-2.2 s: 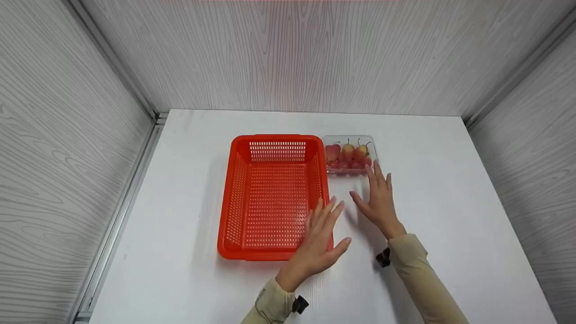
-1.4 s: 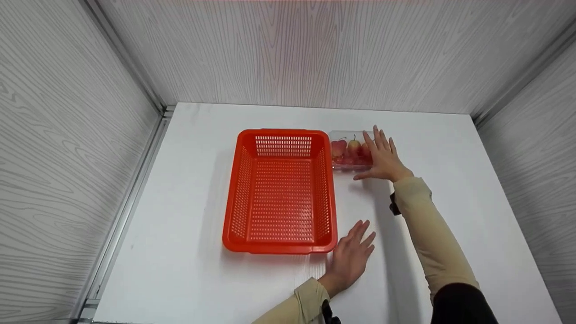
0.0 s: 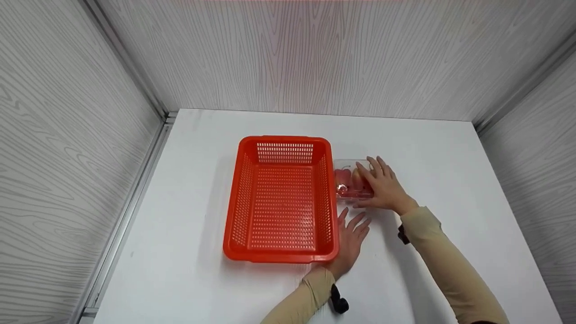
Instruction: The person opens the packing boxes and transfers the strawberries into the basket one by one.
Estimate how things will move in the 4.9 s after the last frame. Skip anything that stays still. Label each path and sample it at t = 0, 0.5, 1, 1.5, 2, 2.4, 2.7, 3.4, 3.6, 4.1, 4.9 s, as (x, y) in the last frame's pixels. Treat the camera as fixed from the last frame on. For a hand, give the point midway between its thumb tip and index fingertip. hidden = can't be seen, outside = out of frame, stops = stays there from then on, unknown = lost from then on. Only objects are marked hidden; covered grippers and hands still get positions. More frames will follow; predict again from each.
clear plastic clamshell strawberry box: (356, 180) (356, 192) (357, 199) (358, 201) (357, 201) (357, 201) (358, 202) (361, 207) stops
left hand: (338, 207) (344, 207) (351, 212) (349, 208) (348, 206) (351, 205) (350, 206) (352, 219) (360, 221) (365, 222) (364, 221)
right hand: (352, 181) (351, 191) (351, 198) (350, 197) (348, 197) (349, 197) (349, 199) (356, 192) (357, 192) (369, 177) (383, 169)

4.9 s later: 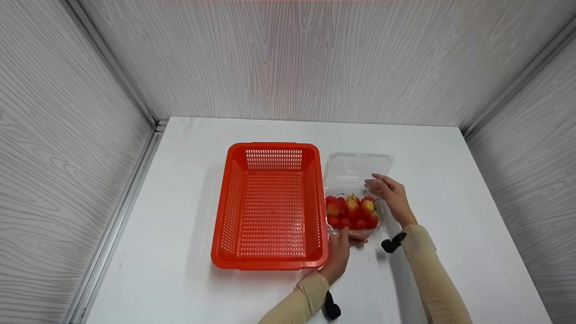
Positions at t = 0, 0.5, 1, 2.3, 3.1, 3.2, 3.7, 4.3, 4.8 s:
left hand: (353, 226) (352, 224) (352, 220) (329, 263) (217, 203) (216, 204) (220, 207) (220, 208) (215, 205)
right hand: (370, 174) (368, 179) (377, 184) (377, 194) (377, 195) (377, 194) (376, 196) (387, 186) (346, 187)

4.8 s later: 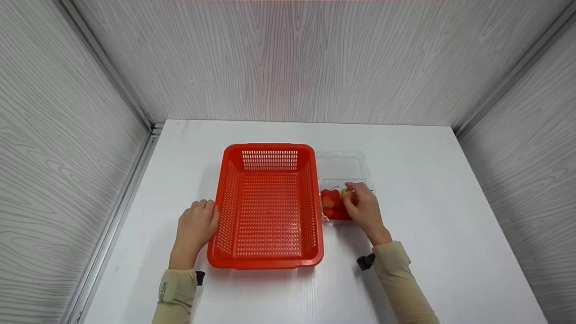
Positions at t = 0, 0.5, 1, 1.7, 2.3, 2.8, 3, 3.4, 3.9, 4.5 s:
red and yellow strawberry: (328, 202) (328, 204) (330, 205) (333, 194) (306, 172) (281, 167) (270, 166) (255, 172) (255, 188) (256, 189)
right hand: (341, 186) (321, 196) (323, 197) (327, 187) (300, 166) (276, 162) (265, 161) (249, 167) (251, 184) (252, 185)

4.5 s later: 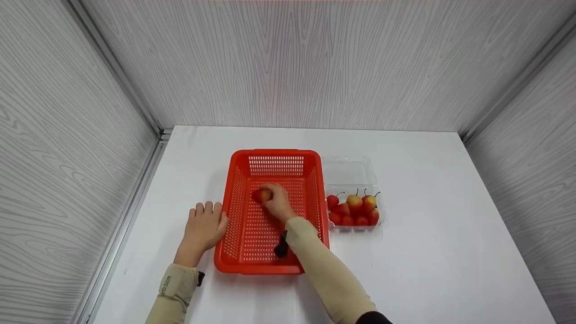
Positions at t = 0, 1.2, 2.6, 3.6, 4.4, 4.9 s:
small red strawberry: (332, 202) (332, 202) (332, 202) (333, 202) (335, 198) (337, 188)
right hand: (258, 191) (269, 171) (332, 173) (329, 197) (328, 194) (332, 182)

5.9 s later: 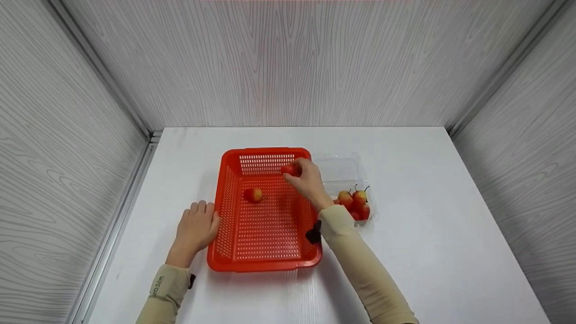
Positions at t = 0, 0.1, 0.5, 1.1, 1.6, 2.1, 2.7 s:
small red strawberry: (290, 170) (286, 172) (277, 183) (272, 193) stops
right hand: (284, 165) (280, 167) (271, 178) (269, 189) stops

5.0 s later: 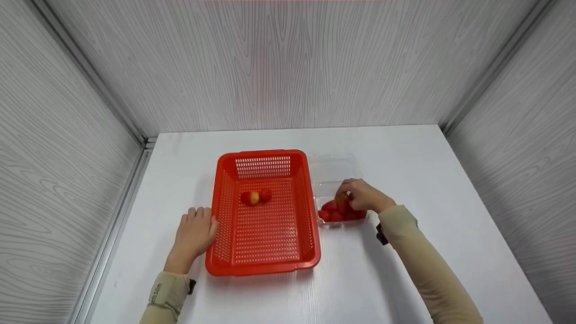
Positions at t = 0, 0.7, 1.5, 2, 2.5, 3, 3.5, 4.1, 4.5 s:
red and yellow strawberry: hidden (345, 200) (339, 198) (332, 185) (306, 179) (290, 182) (287, 179) (282, 187) (280, 194)
right hand: (341, 195) (336, 198) (333, 195) (328, 184) (303, 177) (288, 183) (288, 181) (278, 187) (277, 194)

